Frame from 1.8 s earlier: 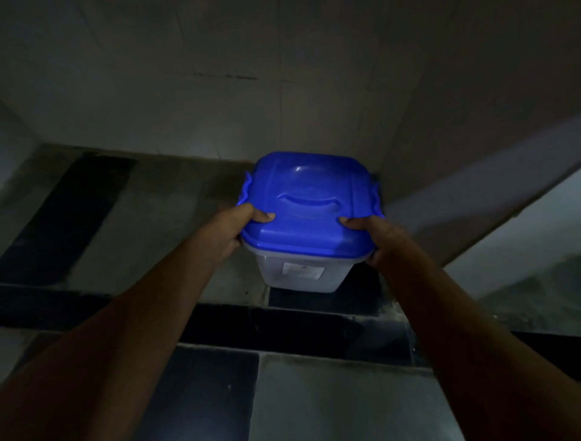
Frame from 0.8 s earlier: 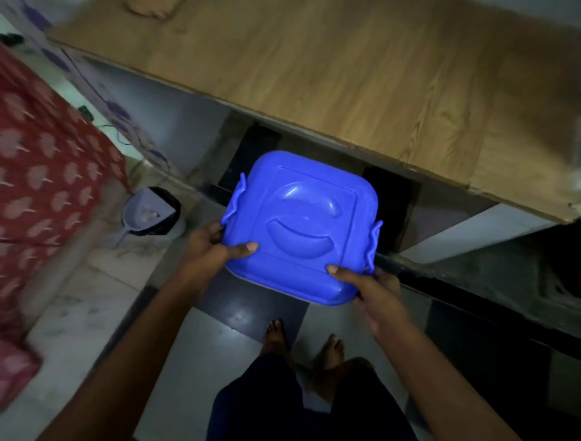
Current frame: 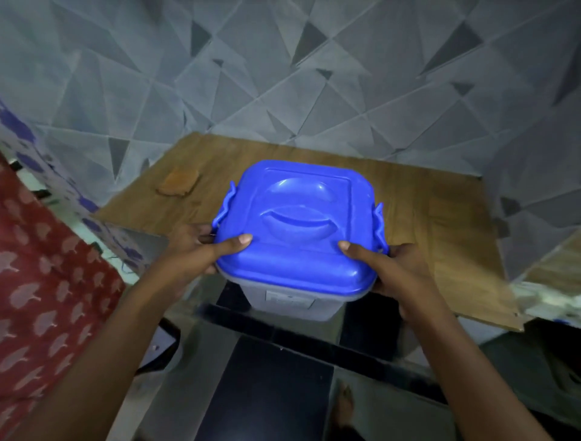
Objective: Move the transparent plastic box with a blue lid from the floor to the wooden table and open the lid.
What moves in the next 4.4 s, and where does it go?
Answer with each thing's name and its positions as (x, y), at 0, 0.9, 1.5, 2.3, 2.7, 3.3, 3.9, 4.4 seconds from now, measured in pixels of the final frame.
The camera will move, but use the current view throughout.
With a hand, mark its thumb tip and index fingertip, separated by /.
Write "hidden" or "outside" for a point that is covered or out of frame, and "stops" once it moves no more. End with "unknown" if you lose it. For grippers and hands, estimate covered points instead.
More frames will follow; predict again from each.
transparent plastic box: (296, 282) (332, 166) (332, 156) (339, 150) stops
blue plastic lid: (299, 225) (334, 131) (338, 123) (344, 132) (344, 132) (344, 132) (344, 132) (340, 127)
left hand: (250, 238)/(241, 235) (307, 132)/(301, 137) (314, 102)/(304, 119) (320, 104)/(304, 106) (321, 104)/(306, 109) (309, 104)/(301, 123) (306, 104)/(300, 120) (292, 109)/(300, 115)
right hand: (341, 248)/(362, 265) (359, 130)/(369, 145) (375, 106)/(381, 130) (380, 134)/(382, 144) (395, 97)/(386, 117) (382, 105)/(385, 114) (379, 104)/(379, 115) (377, 98)/(382, 116)

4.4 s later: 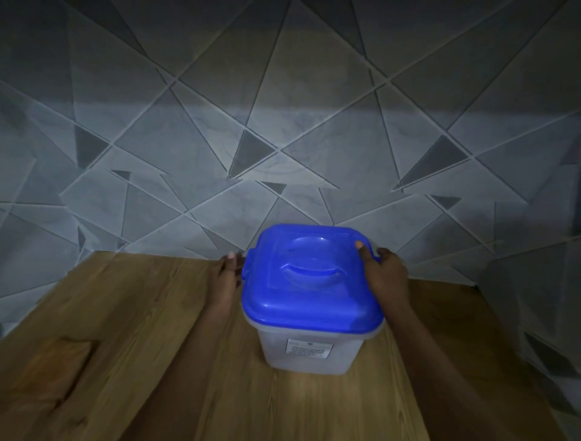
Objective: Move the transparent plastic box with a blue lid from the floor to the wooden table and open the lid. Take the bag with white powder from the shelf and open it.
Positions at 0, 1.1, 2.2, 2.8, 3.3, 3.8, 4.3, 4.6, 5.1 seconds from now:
blue plastic lid: (311, 275) (380, 258) (441, 332) (419, 333) (411, 320) stops
left hand: (235, 254)/(249, 261) (323, 226)/(324, 229) (455, 381)/(421, 345) (405, 371)/(393, 343) (410, 378)/(406, 363) (289, 366)/(290, 353) outside outside outside
right hand: (362, 242)/(368, 257) (458, 267)/(459, 256) (477, 362)/(476, 360) (464, 378)/(491, 361) (436, 382)/(441, 367) (330, 348)/(336, 342) outside outside outside

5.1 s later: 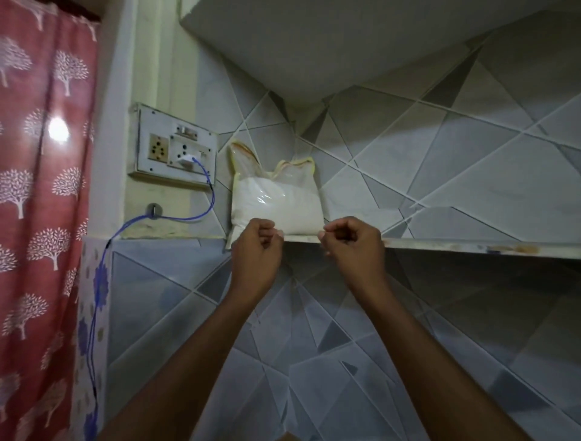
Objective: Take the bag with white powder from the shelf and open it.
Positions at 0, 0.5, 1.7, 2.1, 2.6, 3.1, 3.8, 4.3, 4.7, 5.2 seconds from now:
zip bag of white powder: (276, 198) (269, 206) (274, 193) (253, 188) (219, 186) (212, 331) outside outside outside outside
left hand: (279, 230)/(275, 224) (262, 172)/(242, 153) (245, 129)/(240, 108) (214, 110)/(204, 83) (134, 81)/(112, 45) (106, 216)/(84, 184) outside/(223, 415) outside outside outside
right hand: (320, 233)/(324, 231) (287, 179)/(293, 179) (331, 153)/(329, 167) (314, 146)/(312, 160) (299, 123)/(295, 142) (321, 226)/(309, 243) (406, 429)/outside outside outside outside

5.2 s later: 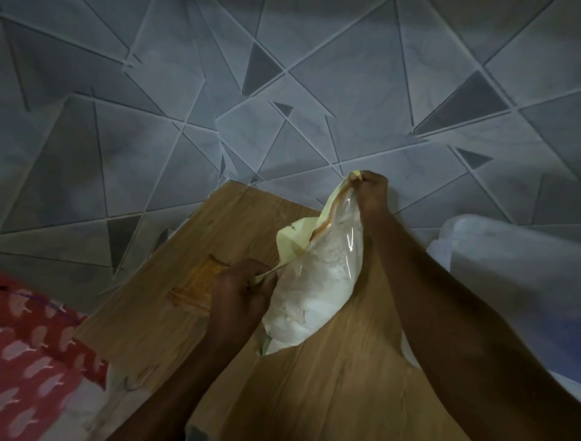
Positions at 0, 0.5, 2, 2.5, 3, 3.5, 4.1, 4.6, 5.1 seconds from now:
zip bag of white powder: (313, 268) (310, 272) (314, 263) (303, 270) (299, 271) (301, 273) (305, 279) (305, 282) (303, 276)
left hand: (277, 272)/(272, 283) (276, 253)/(275, 254) (367, 176)/(360, 175) (349, 213)/(340, 203) (330, 234)/(321, 240) (310, 245)/(301, 244) (308, 246)/(283, 250) (270, 283)/(267, 286) (279, 263)/(276, 263)
right hand: (349, 184)/(350, 184) (357, 185)/(366, 191) (351, 218)/(349, 203) (345, 235)/(337, 227) (338, 257)/(327, 251) (314, 283)/(298, 274) (293, 288)/(285, 287) (332, 231)/(293, 212) (329, 225)/(320, 224)

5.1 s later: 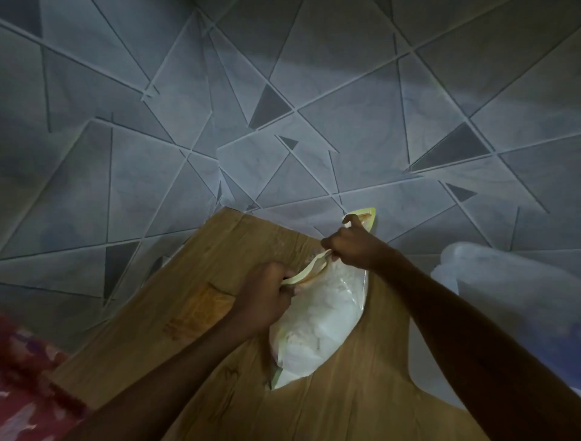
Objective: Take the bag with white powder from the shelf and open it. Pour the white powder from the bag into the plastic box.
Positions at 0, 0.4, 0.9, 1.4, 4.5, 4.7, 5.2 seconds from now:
zip bag of white powder: (320, 302) (324, 288) (324, 281) (331, 285) (431, 207) (447, 213) (480, 209)
left hand: (300, 288)/(296, 288) (301, 261)/(298, 250) (305, 267)/(307, 253) (299, 273)/(300, 270) (325, 93)/(339, 93) (346, 81)/(347, 88) (388, 54)/(375, 67)
right hand: (339, 251)/(331, 250) (363, 253)/(358, 252) (357, 251)/(328, 232) (351, 271)/(346, 257) (549, 183)/(561, 201) (566, 191)/outside outside

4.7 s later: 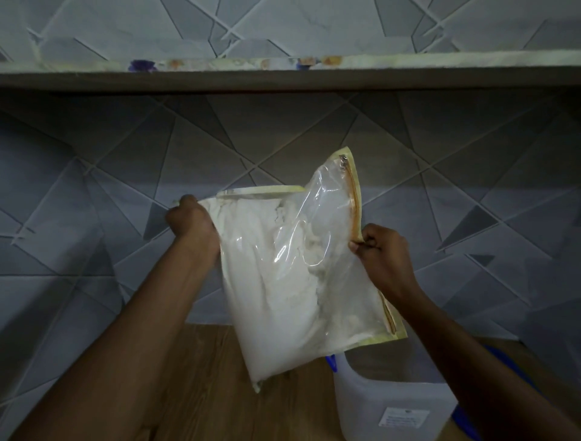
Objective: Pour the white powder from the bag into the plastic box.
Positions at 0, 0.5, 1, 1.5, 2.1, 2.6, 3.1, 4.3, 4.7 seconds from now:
zip bag of white powder: (292, 277) (315, 268) (326, 265) (327, 267) (331, 264) (340, 261) (345, 262) (349, 264) (352, 263)
left hand: (196, 203)/(203, 205) (220, 183)/(219, 188) (237, 169)/(233, 175) (241, 168)/(236, 174) (252, 165)/(246, 171) (263, 159)/(253, 163) (268, 158)/(258, 165) (281, 154)/(271, 162) (284, 151)/(276, 159)
right hand: (352, 244)/(367, 254) (371, 250)/(385, 261) (379, 254)/(376, 258) (382, 263)/(383, 269) (382, 269)/(378, 265) (391, 268)/(390, 271) (392, 269)/(389, 270) (393, 274)/(398, 279) (397, 274)/(404, 281)

